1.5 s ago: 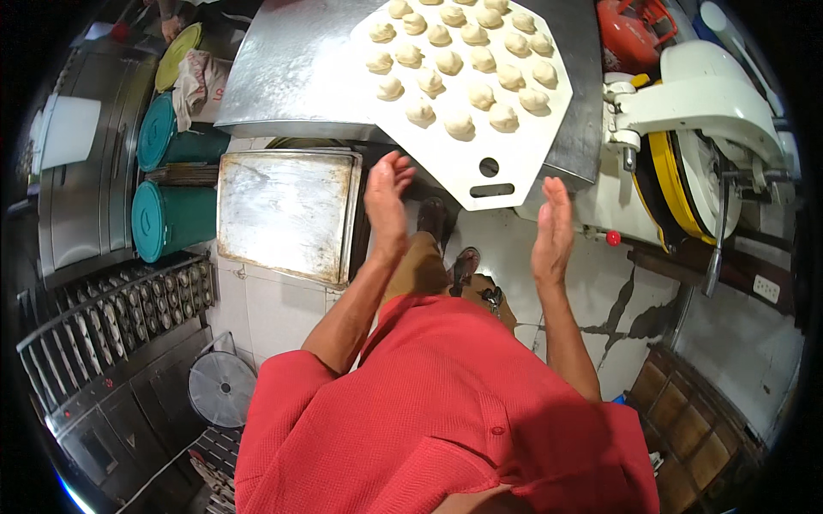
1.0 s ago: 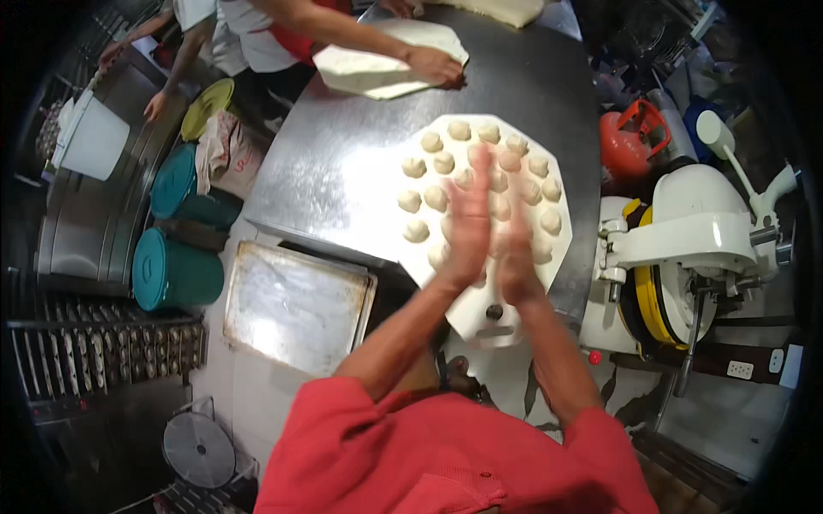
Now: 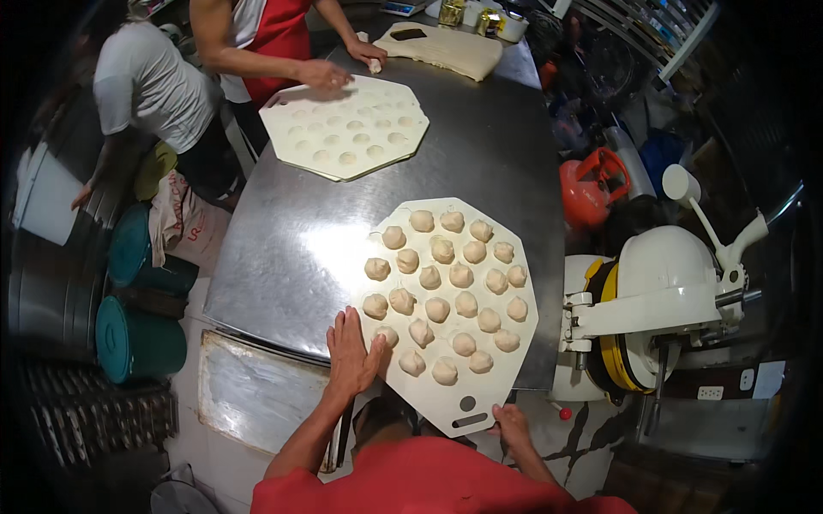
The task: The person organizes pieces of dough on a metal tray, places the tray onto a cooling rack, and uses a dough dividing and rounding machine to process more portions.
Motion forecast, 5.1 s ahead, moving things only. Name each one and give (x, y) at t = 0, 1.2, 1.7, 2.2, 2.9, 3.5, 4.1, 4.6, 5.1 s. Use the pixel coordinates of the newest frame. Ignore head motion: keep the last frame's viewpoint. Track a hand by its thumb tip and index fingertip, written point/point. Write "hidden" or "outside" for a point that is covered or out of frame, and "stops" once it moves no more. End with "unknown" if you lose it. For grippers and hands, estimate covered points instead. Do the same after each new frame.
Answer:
white octagonal tray of dough balls: (447, 305) (461, 189) (459, 174) (456, 174) (447, 174) (447, 174) (447, 173) (446, 181) (452, 178)
left hand: (383, 339)/(352, 310) (421, 271)/(408, 246) (400, 252)/(393, 235) (399, 255)/(393, 241) (403, 252)/(396, 235) stops
right hand: (497, 402)/(498, 404) (457, 274)/(448, 278) (492, 260)/(507, 240) (488, 259)/(505, 237) unknown

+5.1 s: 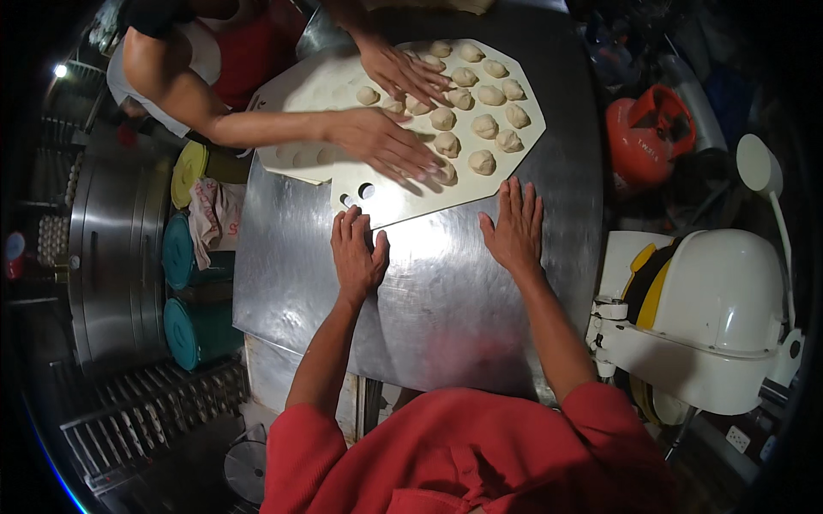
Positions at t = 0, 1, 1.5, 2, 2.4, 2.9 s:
white octagonal tray of dough balls: (444, 131) (425, 146) (435, 276) (453, 378) (507, 422) (563, 430)
left hand: (380, 235)/(366, 217) (405, 241)/(391, 228) (448, 413)/(446, 395) (342, 385)/(367, 379) (406, 438)/(427, 426) (489, 413)/(509, 406)
right hand: (485, 215)/(509, 183) (455, 365)/(454, 355) (491, 389)/(471, 392) (554, 449)/(544, 450) (581, 476)/(572, 478) (594, 491)/(587, 488)

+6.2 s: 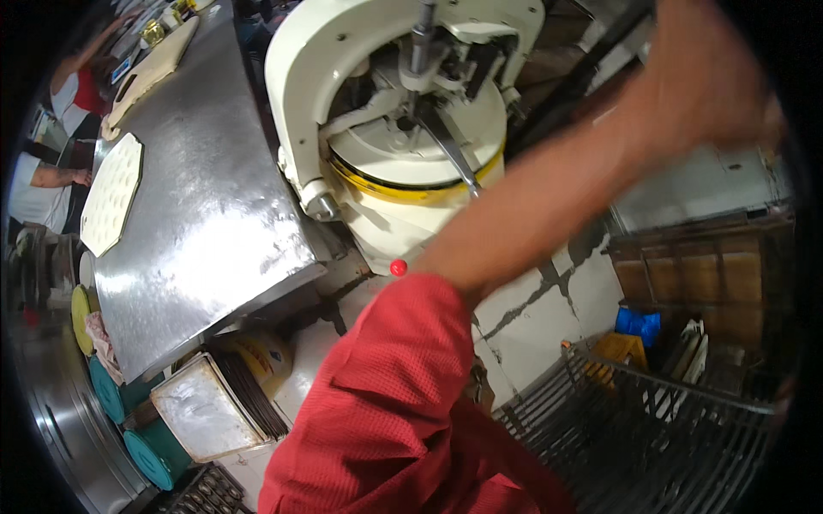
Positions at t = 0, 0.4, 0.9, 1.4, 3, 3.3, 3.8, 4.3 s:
long curved chrome press lever: hidden (649, 155) (625, 157) (550, 145) (696, 153) (684, 209) (686, 224) (686, 223)
short metal lever with gray grip: (457, 159) (457, 159) (458, 153) (474, 160) stops
lever with red ball knob: (399, 267) (399, 267) (399, 267) (399, 267) (350, 301) stops
left hand: (747, 137)/(729, 117) (573, 232)/(575, 204) (533, 216)/(519, 204) (465, 232)/(457, 226) (366, 306)/(360, 300) stops
right hand: (668, 356)/(672, 353) (644, 381)/(654, 378) (627, 384)/(639, 381) (573, 339)/(580, 346) (608, 365)/(606, 355) (596, 344)/(597, 344) (602, 352)/(602, 341) (600, 343)/(601, 340)

